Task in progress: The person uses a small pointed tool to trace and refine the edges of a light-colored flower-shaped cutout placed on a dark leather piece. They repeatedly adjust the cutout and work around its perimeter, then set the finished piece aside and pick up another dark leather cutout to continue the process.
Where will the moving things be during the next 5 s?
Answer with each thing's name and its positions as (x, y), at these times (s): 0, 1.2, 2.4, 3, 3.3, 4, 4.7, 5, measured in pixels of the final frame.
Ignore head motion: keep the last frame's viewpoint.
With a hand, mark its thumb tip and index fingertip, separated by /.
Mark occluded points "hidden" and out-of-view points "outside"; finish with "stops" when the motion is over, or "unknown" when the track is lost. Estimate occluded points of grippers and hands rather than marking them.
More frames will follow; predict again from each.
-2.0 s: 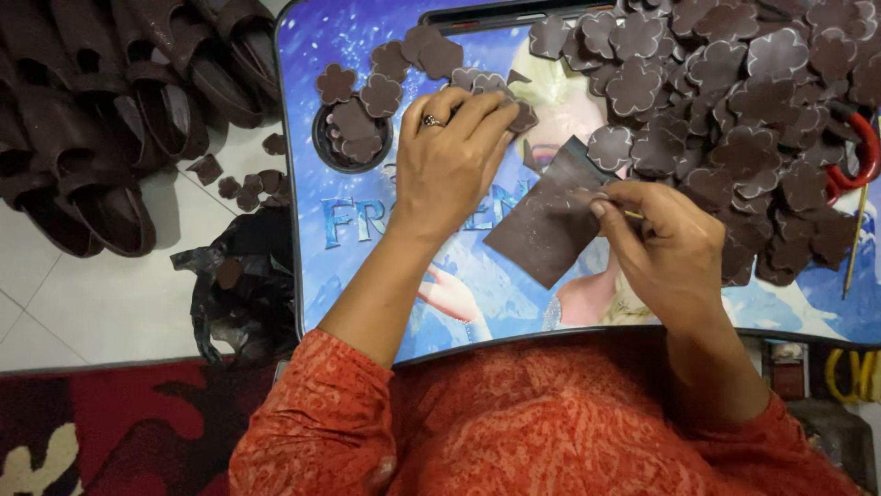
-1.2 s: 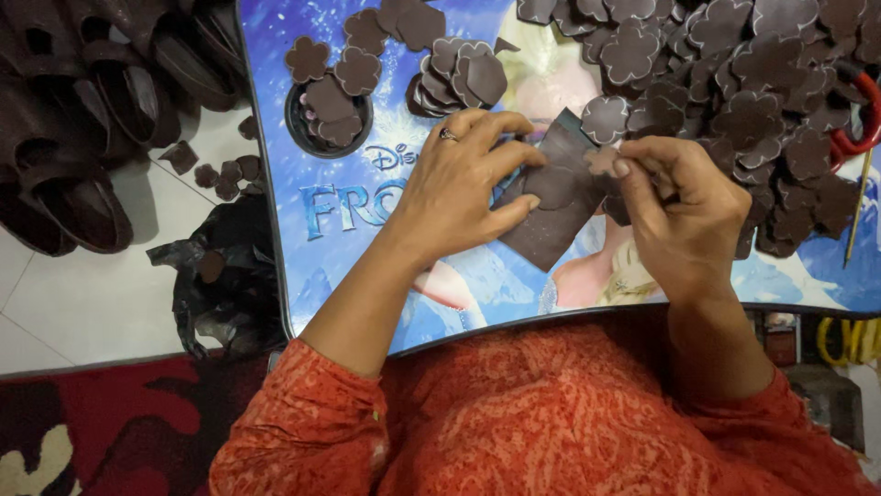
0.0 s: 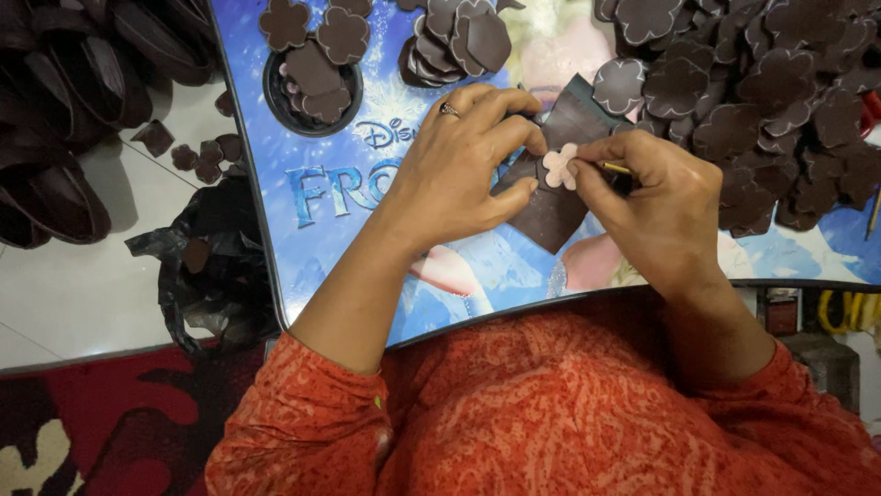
thin yellow pointed tracing tool: (615, 168) (622, 192) (619, 192) (619, 194) (619, 195) (617, 194) (759, 161) (651, 165)
left hand: (525, 184)/(530, 152) (540, 185)/(532, 153) (535, 182)/(532, 150) (529, 185)/(534, 147) (526, 184)/(537, 151) (548, 174)/(538, 144) (541, 189)/(559, 176) (541, 214)/(562, 175)
right hand: (575, 162)/(585, 150) (587, 178)/(594, 152) (582, 183)/(593, 163) (584, 183)/(593, 164) (585, 183)/(595, 163) (584, 183)/(593, 164) (727, 141)/(677, 139) (621, 160)/(614, 156)

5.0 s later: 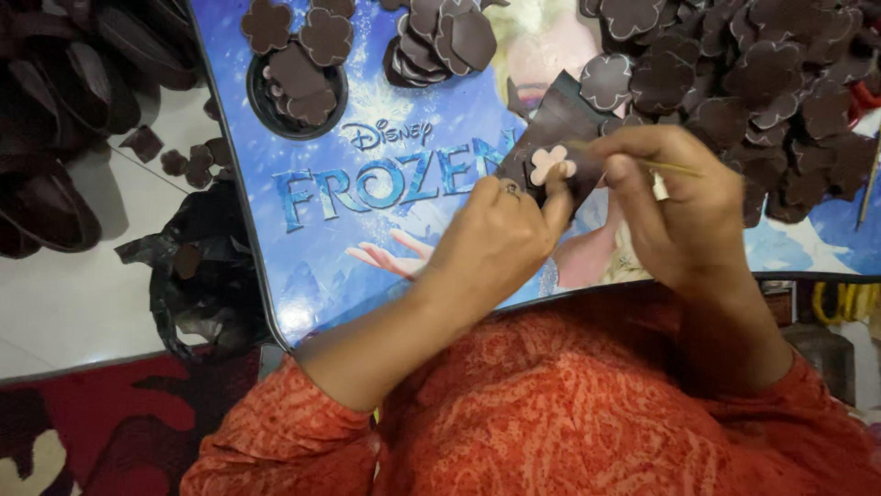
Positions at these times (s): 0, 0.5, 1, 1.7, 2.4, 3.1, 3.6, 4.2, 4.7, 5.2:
thin yellow pointed tracing tool: (640, 161) (603, 179) (611, 180) (611, 156) (629, 147) (640, 159) (642, 170) (636, 173) (632, 177) (620, 190)
small dark leather cutout: (546, 167) (557, 162) (559, 160) (553, 163) (559, 162) (561, 157) (560, 157) (562, 158) (565, 161) (564, 166)
left hand: (532, 212)/(553, 172) (550, 222)/(556, 194) (554, 219)/(561, 195) (553, 219)/(565, 170) (555, 213)/(565, 163) (551, 211)/(561, 167) (546, 203)/(552, 181) (548, 198)/(557, 170) (548, 181)/(564, 156) (550, 171)/(568, 154)
right hand: (610, 156)/(603, 152) (572, 177)/(575, 171) (575, 178)/(577, 173) (579, 148)/(586, 150) (595, 139)/(602, 144) (606, 149)/(616, 154) (608, 162)/(621, 163) (603, 163)/(614, 165) (597, 165)/(609, 173) (581, 184)/(591, 183)

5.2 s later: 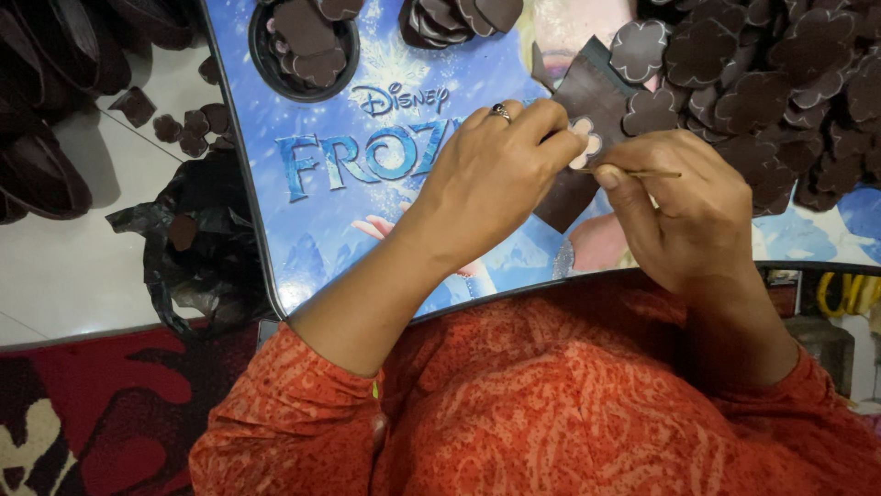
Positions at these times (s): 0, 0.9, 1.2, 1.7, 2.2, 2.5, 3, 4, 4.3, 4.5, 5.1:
light flower-shaped template: (582, 142) (582, 140) (583, 140) (580, 144) (545, 108) (538, 106) (528, 141) (556, 164) (560, 170) (566, 163) (604, 145)
thin yellow pointed tracing tool: (637, 172) (630, 164) (631, 169) (697, 150) (638, 132) (586, 145) (593, 147) (606, 151) (616, 157) (623, 148) (678, 125)
small dark leather cutout: (582, 145) (580, 145) (580, 145) (574, 148) (574, 148) (562, 153) (634, 145) hidden hidden hidden hidden
small dark leather cutout: (501, 10) (501, 10) (501, 10) (501, 10) (501, 10) (501, 10) (501, 10) (487, 12) (493, 9) (486, 4) (566, 126)
left hand: (564, 151)/(583, 133) (561, 149)/(578, 133) (560, 148)/(578, 134) (569, 161)/(575, 127) (538, 114)/(529, 99) (528, 106)/(521, 99) (515, 138)/(516, 125) (490, 81)/(481, 16) (481, 63)/(476, 11) (471, 37)/(471, 12) (527, 172)/(522, 121)
right hand: (597, 165)/(608, 164) (590, 155)/(603, 153) (592, 163)/(605, 162) (662, 138)/(642, 151) (625, 143)/(626, 127) (568, 178)/(583, 132) (655, 148)/(659, 127) (582, 166)/(583, 151) (585, 172)/(589, 153) (591, 167)/(590, 150) (635, 136)/(637, 120)

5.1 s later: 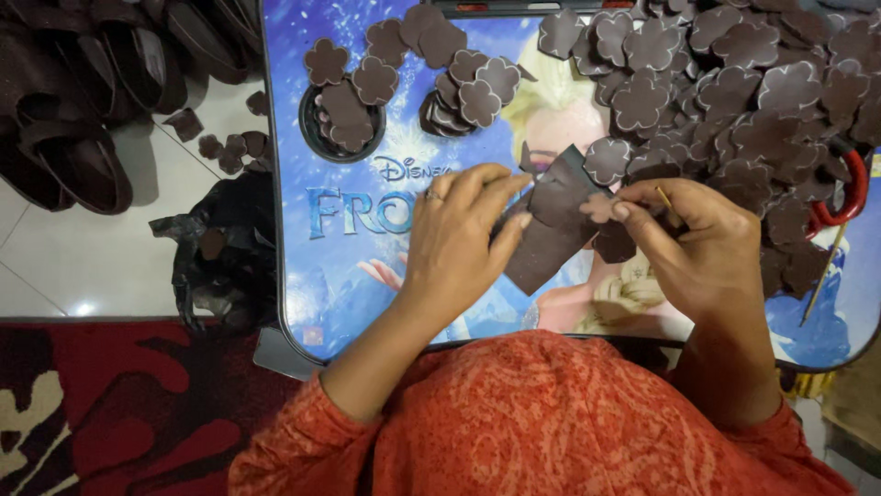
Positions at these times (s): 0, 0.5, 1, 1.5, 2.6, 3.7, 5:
light flower-shaped template: (599, 208) (594, 207) (564, 220) (564, 222) (561, 223) (563, 222) (570, 211)
thin yellow pointed tracing tool: (665, 201) (660, 191) (605, 193) (603, 199) (605, 237) (608, 234) (644, 237)
small dark leather cutout: (555, 204) (558, 215) (558, 220) (557, 221) (562, 221) (563, 220) (565, 208)
left hand: (527, 224)/(527, 179) (542, 237)/(537, 194) (539, 239)/(541, 203) (533, 239)/(542, 209) (543, 235)/(536, 213) (547, 236)/(538, 212) (552, 260)/(566, 214)
right hand: (626, 204)/(630, 191) (617, 200)/(620, 183) (583, 212)/(584, 190) (580, 211)/(590, 197) (584, 235)/(592, 219) (585, 235)/(591, 217) (623, 226)/(615, 216)

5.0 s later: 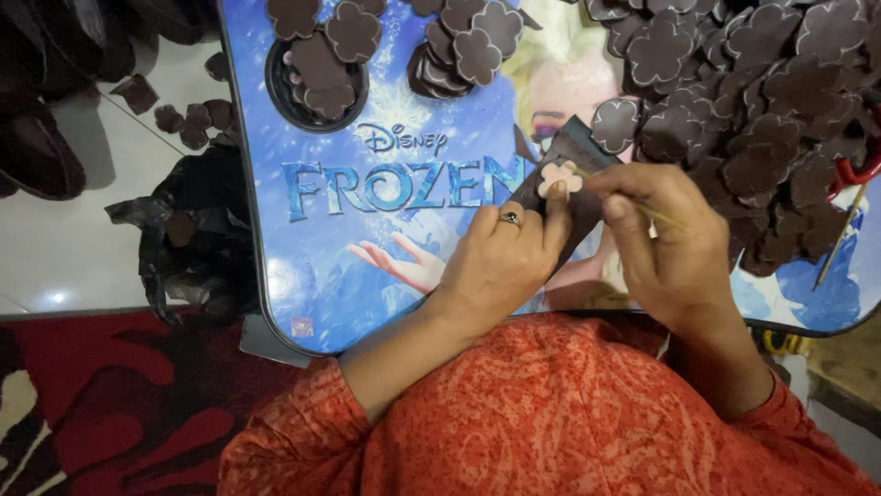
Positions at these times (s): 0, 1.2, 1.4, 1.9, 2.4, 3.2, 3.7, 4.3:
light flower-shaped template: (559, 179) (571, 171) stops
thin yellow pointed tracing tool: (636, 205) (613, 201) (615, 201) (621, 195) (625, 183) (644, 170) stops
small dark leather cutout: (556, 179) (568, 168) stops
left hand: (540, 231)/(555, 182) (557, 223)/(559, 196) (557, 224)/(560, 202) (562, 223)/(562, 190) (569, 227)/(562, 189) (558, 227)/(560, 189) stops
right hand: (615, 195)/(606, 184) (578, 190)/(578, 187) (577, 194)/(577, 189) (582, 184)/(579, 187) (588, 173)/(587, 179) (608, 156)/(610, 159) (604, 160)/(610, 169) (610, 156)/(611, 156)

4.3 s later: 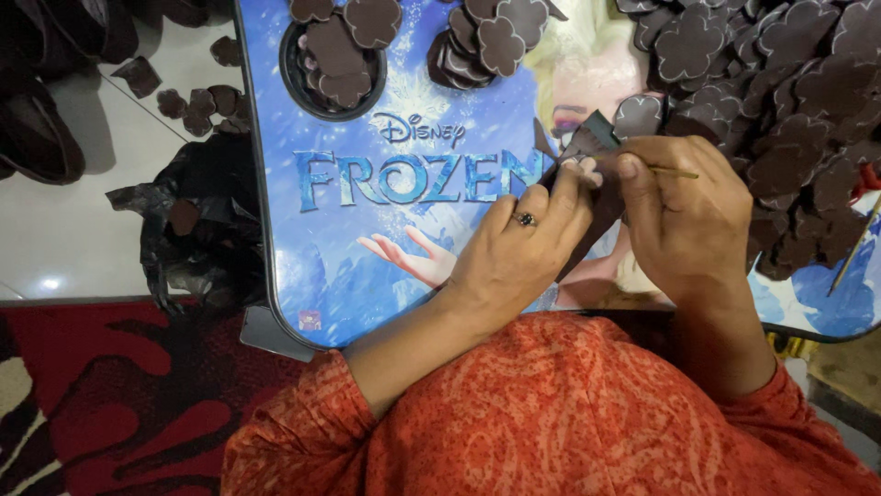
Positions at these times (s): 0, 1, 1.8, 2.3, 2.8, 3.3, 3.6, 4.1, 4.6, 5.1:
thin yellow pointed tracing tool: (657, 169) (661, 187) (653, 199) (649, 203) (635, 215) (639, 208) (628, 208) (628, 212) (681, 182) (657, 177)
left hand: (562, 220)/(572, 184) (554, 215)/(578, 167) (551, 216)/(579, 165) (546, 204)/(582, 164) (547, 202)/(581, 164) (548, 198)/(580, 165) (549, 191)/(580, 166) (547, 192)/(581, 167) (550, 201)/(582, 168) (552, 201)/(580, 165)
right hand: (623, 154)/(624, 155) (627, 170)/(628, 176) (618, 187)/(627, 197) (613, 191)/(621, 195) (598, 206)/(604, 204) (599, 196)/(597, 199) (590, 198)/(591, 196) (588, 202)/(595, 200) (651, 167)/(642, 174) (622, 161)/(618, 164)

